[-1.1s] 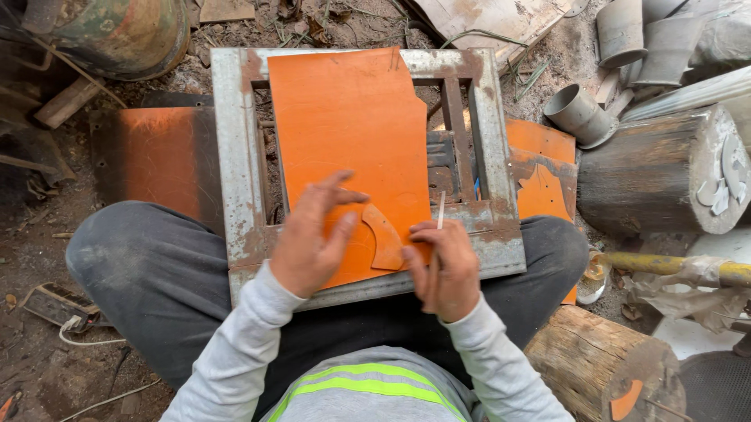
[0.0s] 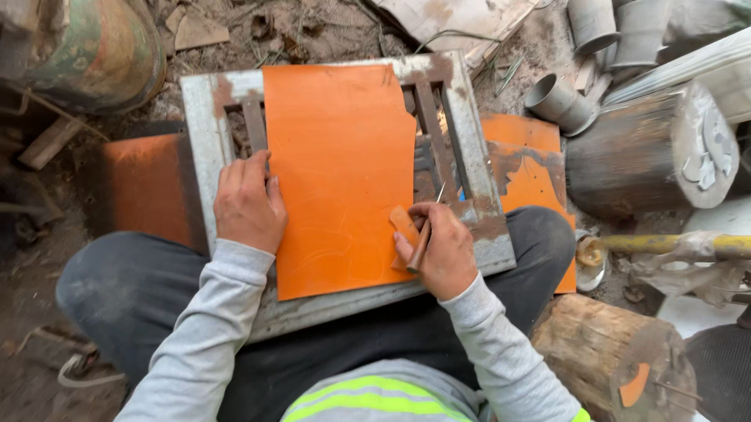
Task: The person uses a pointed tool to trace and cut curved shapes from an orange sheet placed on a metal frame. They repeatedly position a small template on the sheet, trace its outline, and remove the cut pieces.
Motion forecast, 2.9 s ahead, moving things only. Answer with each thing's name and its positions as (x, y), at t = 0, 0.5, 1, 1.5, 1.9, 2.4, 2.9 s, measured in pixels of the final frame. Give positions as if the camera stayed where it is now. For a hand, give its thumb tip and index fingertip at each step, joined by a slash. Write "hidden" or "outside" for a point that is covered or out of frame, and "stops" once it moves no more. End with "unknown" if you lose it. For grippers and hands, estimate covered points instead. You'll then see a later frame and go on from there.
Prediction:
small curved orange template: (405, 227) (382, 238) (390, 242) (390, 246) stops
pointed awl with wooden handle: (424, 238) (410, 284) stops
left hand: (270, 185)/(264, 157) (284, 187)/(283, 166) (360, 230)/(368, 220) (359, 232)/(368, 222) (348, 228)/(361, 222) (349, 235)/(363, 226) (327, 214)/(348, 200)
right hand: (395, 238)/(413, 213) (404, 267)/(395, 255) (396, 281)/(400, 261) (394, 287)/(398, 263) (393, 289)/(398, 265) unknown

